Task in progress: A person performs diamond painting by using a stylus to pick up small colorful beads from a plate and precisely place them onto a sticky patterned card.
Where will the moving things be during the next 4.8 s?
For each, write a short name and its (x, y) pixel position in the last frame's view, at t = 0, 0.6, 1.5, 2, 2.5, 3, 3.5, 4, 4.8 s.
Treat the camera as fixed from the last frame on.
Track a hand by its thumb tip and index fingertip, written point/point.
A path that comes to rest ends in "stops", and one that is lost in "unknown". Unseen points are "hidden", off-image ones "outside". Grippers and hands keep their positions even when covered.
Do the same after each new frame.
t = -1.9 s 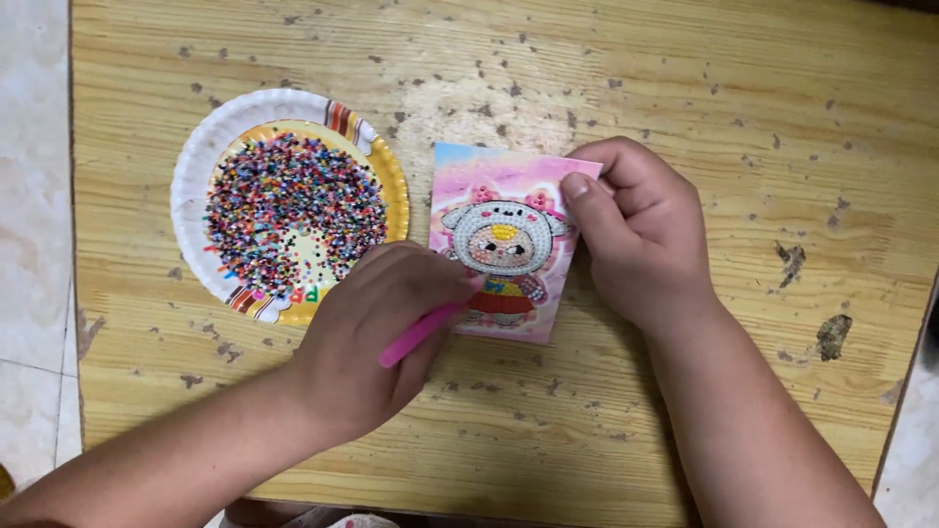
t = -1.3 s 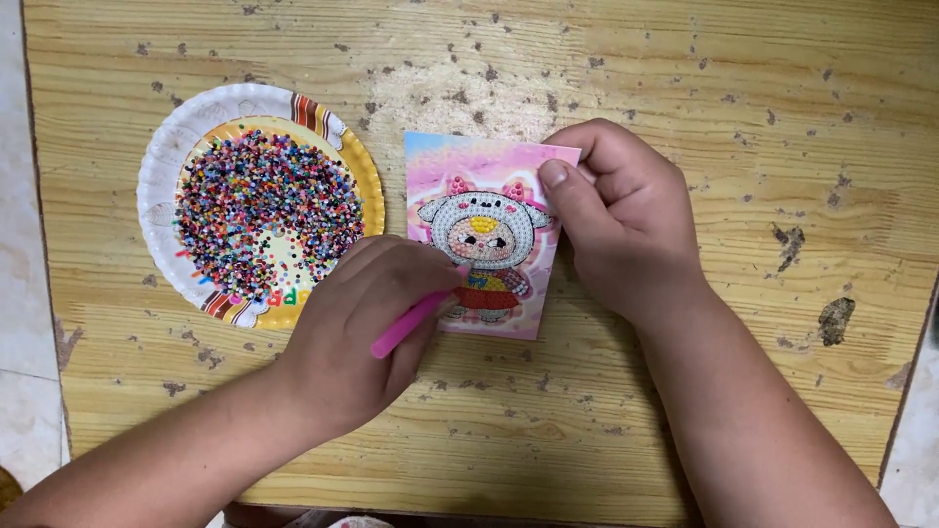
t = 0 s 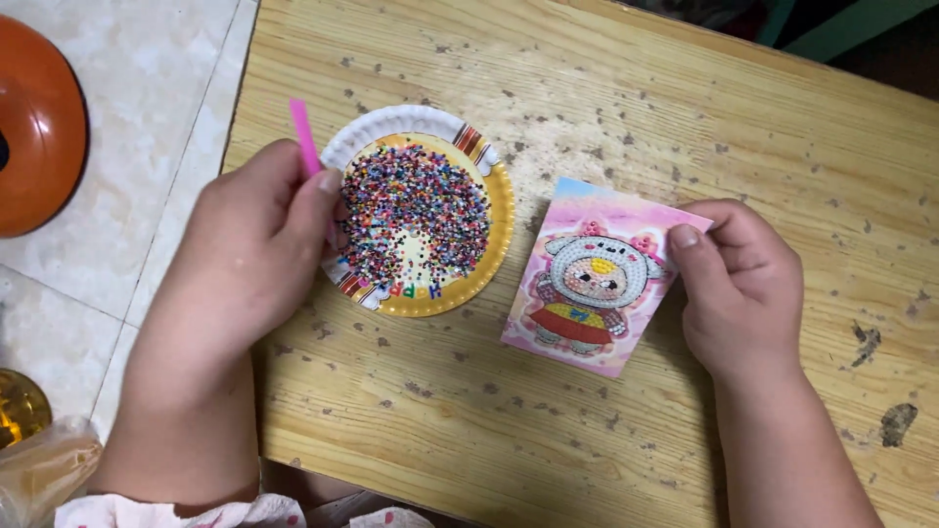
pink stylus pen: (314, 161) (333, 153) (318, 136) (338, 173) (342, 175) (347, 177) (350, 178) (344, 184) (410, 256)
paper plate of colorful beads: (412, 211) (432, 199) stops
left hand: (328, 177)/(333, 210) (354, 162)/(358, 195) (339, 141)/(358, 162) (370, 199)/(368, 196) (374, 198)/(368, 195) (383, 198)/(376, 199) (389, 198)/(379, 194) (382, 200)/(375, 201) (458, 273)/(451, 270)

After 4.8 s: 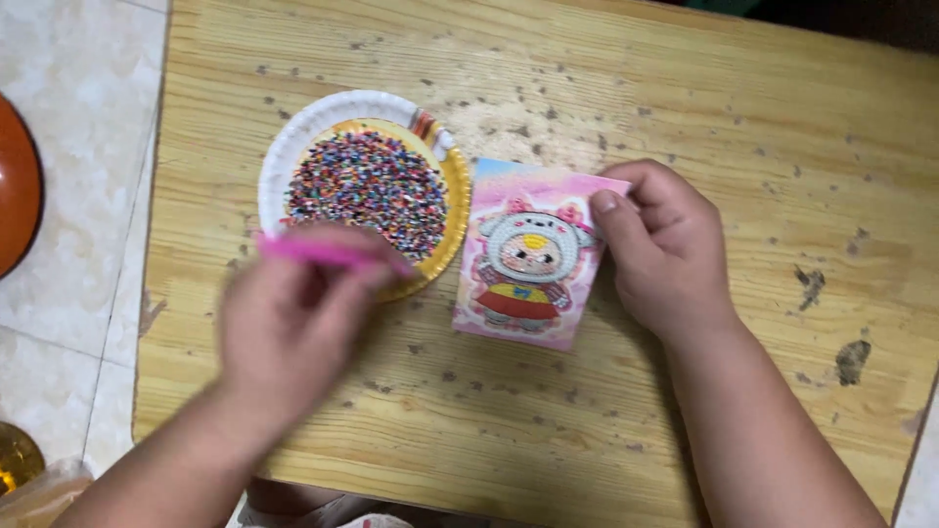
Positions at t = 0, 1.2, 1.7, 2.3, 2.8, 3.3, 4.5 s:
pink stylus pen: (332, 254) (452, 350) (455, 349) (424, 334) (249, 173) (269, 188) (281, 192)
left hand: (384, 265)/(376, 263) (488, 345)/(482, 326) (491, 345)/(485, 326) (463, 337)/(460, 315) (300, 191)/(280, 173) (311, 210)/(296, 203) (315, 218)/(306, 213)

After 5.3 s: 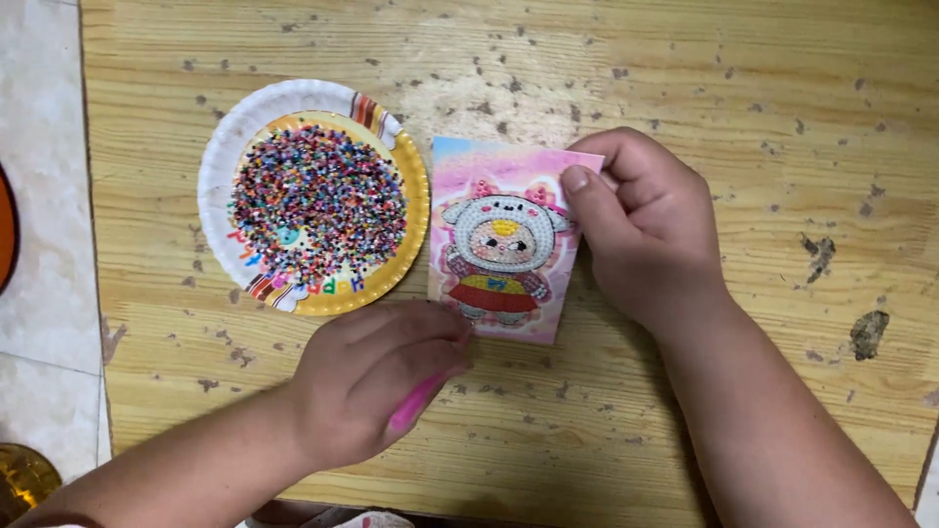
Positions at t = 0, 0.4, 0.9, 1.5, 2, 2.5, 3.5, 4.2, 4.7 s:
pink stylus pen: (425, 387) (433, 380) (433, 377) (437, 374) (249, 278) (188, 199) (202, 202) (420, 359) (433, 357)
left hand: (436, 376)/(464, 355) (443, 371)/(470, 347) (448, 367)/(470, 346) (452, 365)/(473, 346) (316, 266)/(319, 272) (244, 209)/(223, 203) (254, 211)/(239, 206) (460, 357)/(456, 337) (473, 349)/(465, 336)

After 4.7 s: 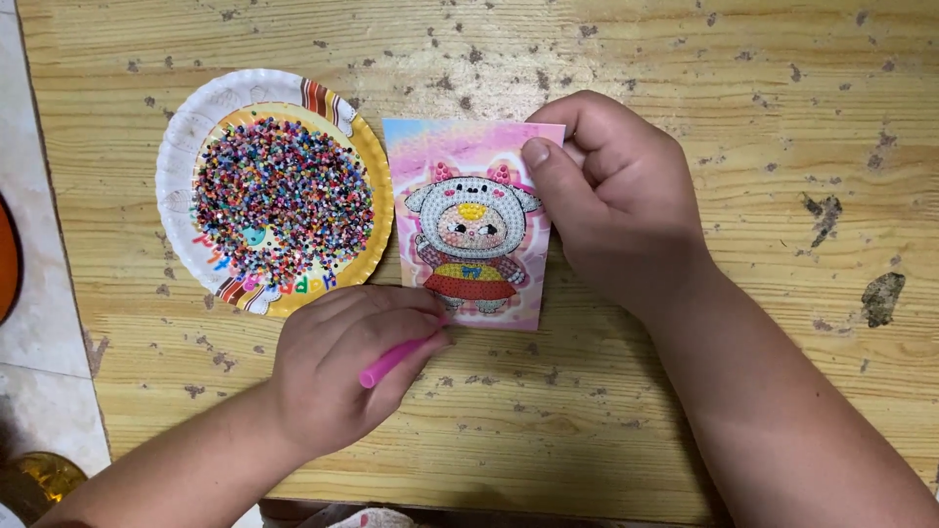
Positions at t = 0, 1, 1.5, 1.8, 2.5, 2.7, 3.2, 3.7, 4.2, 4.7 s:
pink stylus pen: (402, 353) (407, 353) (352, 324) (111, 201) (127, 188) (174, 202) (219, 206) (228, 208) (217, 206) (176, 203)
left hand: (444, 343)/(435, 329) (444, 345)/(438, 327) (398, 334)/(417, 320) (155, 195)/(182, 209) (160, 182)/(193, 197) (215, 204)/(231, 210) (260, 214)/(269, 231) (268, 216)/(270, 239) (257, 214)/(263, 245) (209, 209)/(228, 220)
right hand: (532, 147)/(525, 162) (534, 146)/(523, 162) (534, 146)/(524, 164) (543, 145)/(533, 156) (556, 141)/(546, 152) stops

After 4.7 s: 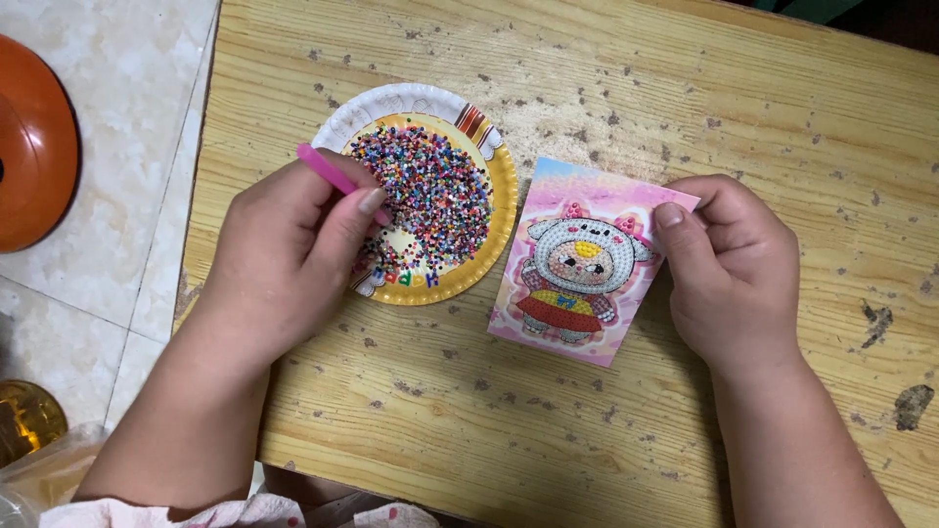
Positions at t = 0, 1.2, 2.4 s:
pink stylus pen: (345, 183) (374, 213) (371, 206)
left hand: (371, 195)/(378, 207) (403, 231)/(403, 239) (412, 230)/(413, 230)

